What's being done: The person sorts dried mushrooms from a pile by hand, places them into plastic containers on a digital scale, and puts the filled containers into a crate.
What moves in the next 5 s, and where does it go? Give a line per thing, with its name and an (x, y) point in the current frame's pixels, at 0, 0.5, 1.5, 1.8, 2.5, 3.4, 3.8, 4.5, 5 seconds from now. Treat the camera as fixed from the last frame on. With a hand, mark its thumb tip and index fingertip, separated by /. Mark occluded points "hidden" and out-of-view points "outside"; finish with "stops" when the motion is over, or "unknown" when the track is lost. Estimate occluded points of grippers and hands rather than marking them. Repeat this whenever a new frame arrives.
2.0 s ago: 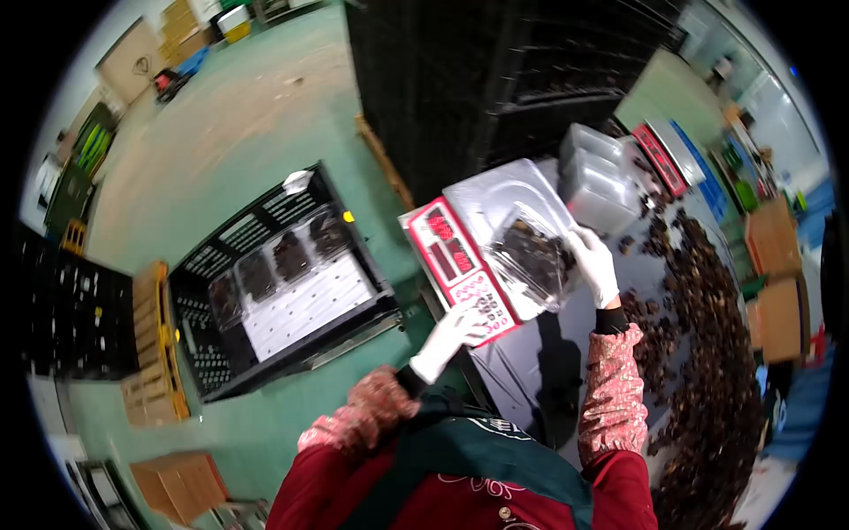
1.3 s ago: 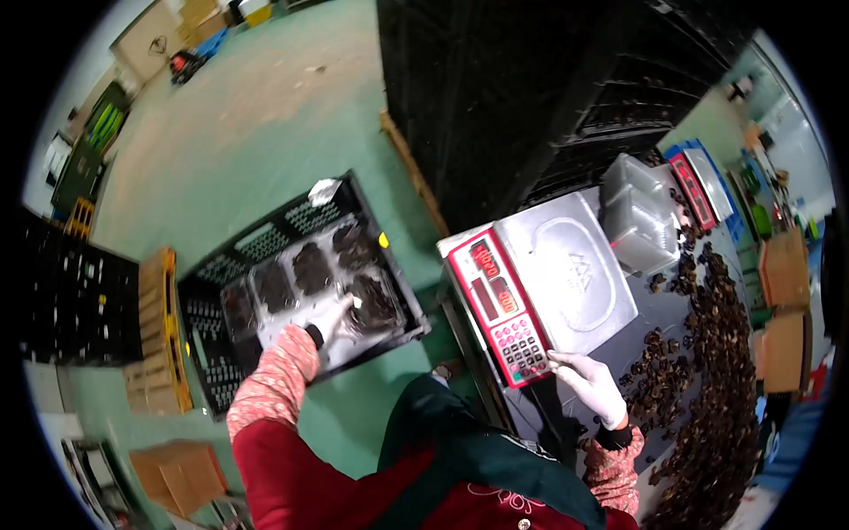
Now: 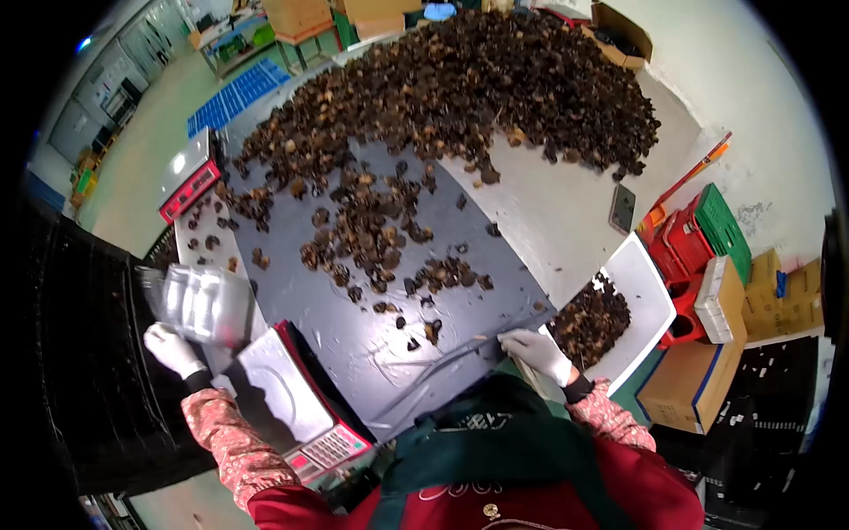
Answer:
clear plastic clamshell container: (179, 297) (265, 411) stops
left hand: (159, 326)/(161, 326) (285, 463)/(277, 455) (353, 247)/(329, 230) (345, 306)/(331, 289) (375, 284)/(363, 278) (373, 293)/(372, 286) (403, 257)/(395, 251) (315, 232)/(304, 224) (303, 236)/(299, 241)
right hand: (508, 344)/(503, 340) (475, 298)/(481, 262) (343, 229)/(341, 215) (393, 246)/(373, 243) (391, 278)/(389, 272) (550, 300)/(554, 293) (449, 222)/(443, 205) (423, 178)/(410, 176) (339, 220)/(329, 218)

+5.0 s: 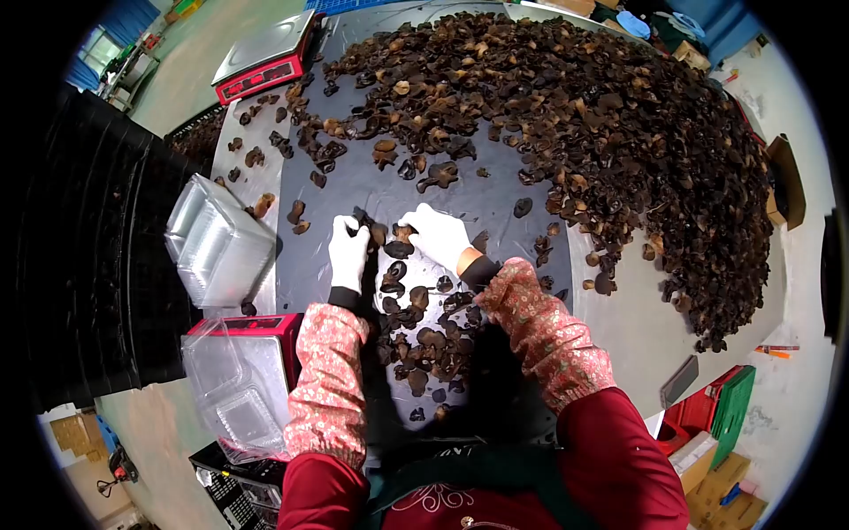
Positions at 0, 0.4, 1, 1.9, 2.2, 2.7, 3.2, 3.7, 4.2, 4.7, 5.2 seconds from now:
handful of dried mushrooms: (362, 228) (363, 329) (226, 429) (251, 422) (251, 422) (251, 422) (251, 422) hidden hidden hidden hidden
left hand: (363, 225)/(354, 229) (350, 337)/(346, 307) (219, 435)/(215, 424) (357, 366)/(345, 356) (360, 357)/(337, 338) (349, 347)/(342, 341) (209, 438)/(197, 429) (228, 443)/(219, 437) (249, 426)/(239, 419) (375, 351)/(354, 319) (408, 346)/(398, 329)
right hand: (415, 235)/(405, 223) (510, 323)/(502, 328) (599, 443)/(605, 434) (440, 330)/(433, 317) (389, 286)/(388, 243) (394, 303)/(394, 291) (236, 447)/(230, 439) (328, 419)/(321, 405) (503, 389)/(520, 363) (423, 361)/(416, 323) (559, 332)/(547, 325)

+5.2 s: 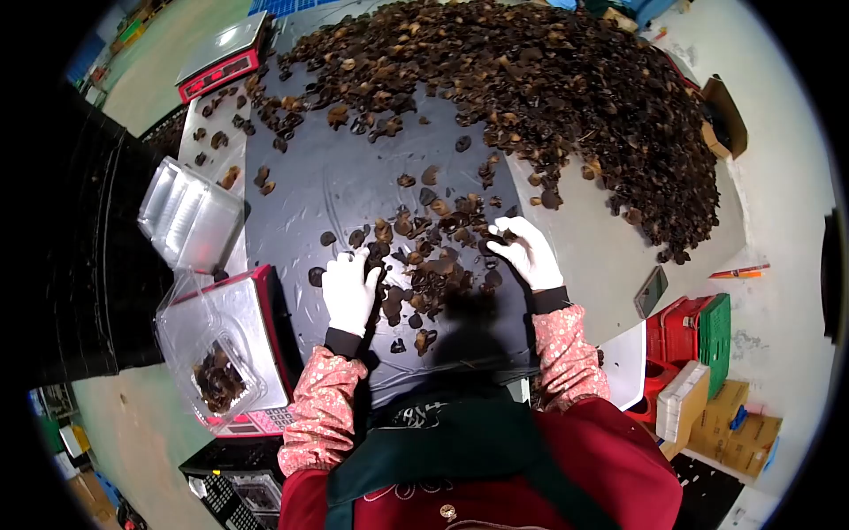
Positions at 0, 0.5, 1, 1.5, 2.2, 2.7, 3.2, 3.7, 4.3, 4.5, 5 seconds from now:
left hand: (377, 271)/(365, 255) (399, 235)/(401, 226) (403, 221)/(396, 212) (360, 253)/(357, 243) (369, 314)/(359, 285) (343, 318)/(346, 325) (397, 328)/(390, 311) (254, 391)/(260, 378) (211, 395)/(175, 375) (246, 401)/(226, 383) (324, 275)/(314, 266)
right hand: (513, 225)/(501, 222) (449, 237)/(449, 228) (525, 227)/(512, 225) (477, 211)/(475, 202) (419, 287)/(414, 275) (485, 313)/(474, 310) (466, 294)/(466, 291) (346, 358)/(345, 360) (265, 383)/(255, 353) (397, 326)/(389, 306) (522, 295)/(520, 281)

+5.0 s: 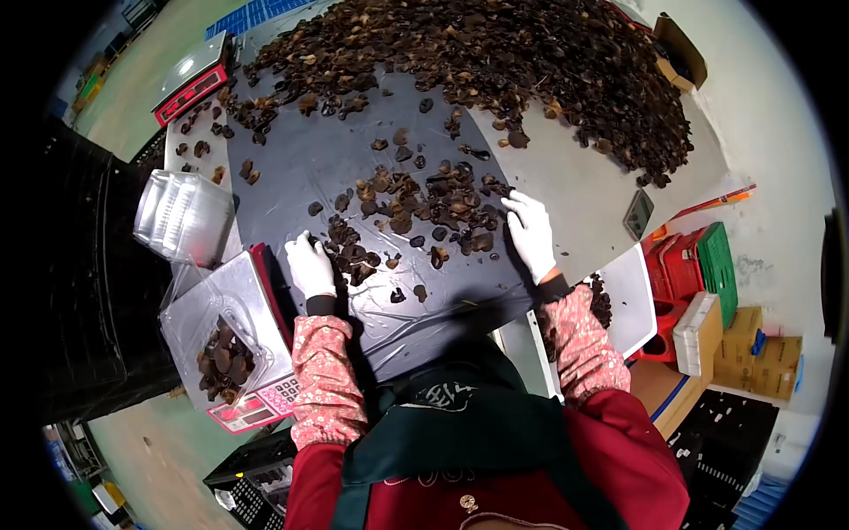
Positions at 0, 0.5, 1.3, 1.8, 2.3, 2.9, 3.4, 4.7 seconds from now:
left hand: (315, 244)/(304, 238) (365, 242)/(372, 222) (433, 179)/(431, 171) (402, 195)/(402, 182) (445, 212)/(438, 208) (400, 203)/(409, 197) (451, 229)/(449, 216) (206, 379)/(190, 364)
right hand: (504, 221)/(499, 208) (436, 265)/(429, 257) (477, 203)/(485, 202) (478, 167)/(475, 161) (525, 177)/(516, 163) (500, 211)/(497, 204) (489, 243)/(488, 234) (204, 378)/(191, 361)

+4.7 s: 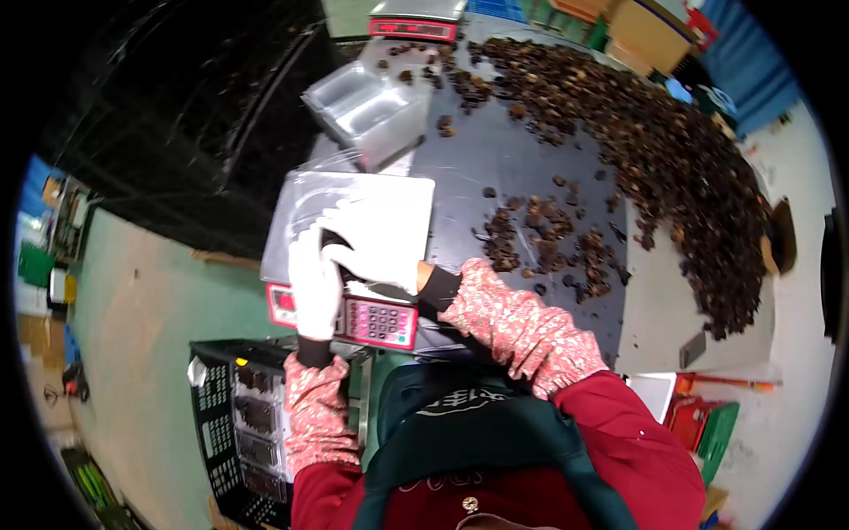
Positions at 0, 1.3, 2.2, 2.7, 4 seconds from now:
left hand: (324, 252)/(318, 228) (564, 280)/(563, 257) (585, 257)/(580, 249) (553, 218)/(551, 222) (579, 232)/(581, 221)
right hand: (331, 248)/(326, 225) (637, 250)/(636, 242) (603, 263)/(602, 251) (642, 277)/(635, 272) (613, 270)/(615, 274)

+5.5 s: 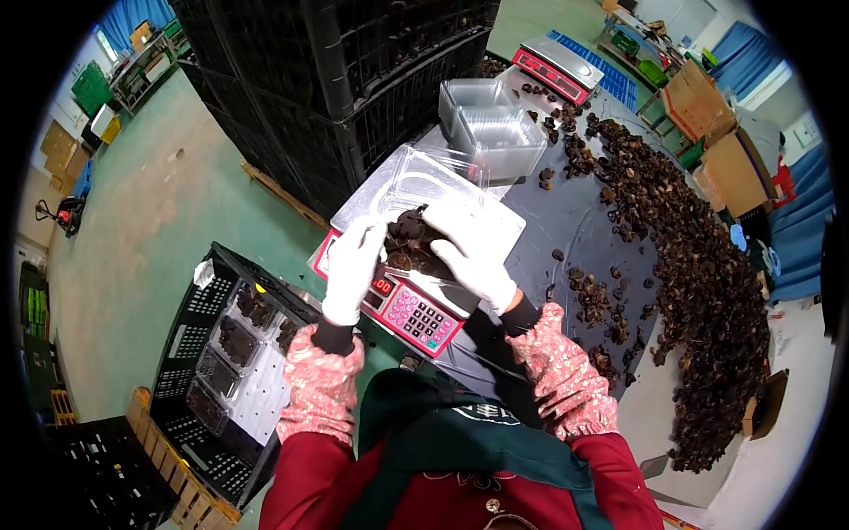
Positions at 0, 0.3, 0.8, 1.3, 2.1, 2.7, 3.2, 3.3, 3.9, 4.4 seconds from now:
clear plastic clamshell container: (422, 223) (422, 223) (422, 223) (428, 224) (429, 249) (298, 282) (271, 390) (272, 394) hidden hidden
left hand: (383, 228)/(391, 221) (469, 337)/(477, 316) (497, 355)/(516, 357) (356, 257)/(357, 244) (370, 264)/(381, 256) (265, 333)/(271, 312) (263, 397)/(248, 379) (267, 387)/(255, 377) (558, 290)/(559, 262) (606, 321)/(618, 307)
right hand: (437, 249)/(438, 215) (485, 332)/(481, 300) (559, 337)/(556, 331) (515, 223)/(519, 213) (473, 277)/(471, 292) (355, 354)/(355, 358) (400, 381)/(392, 372) (441, 377)/(433, 368) (627, 399)/(646, 392) (652, 341)/(647, 339)

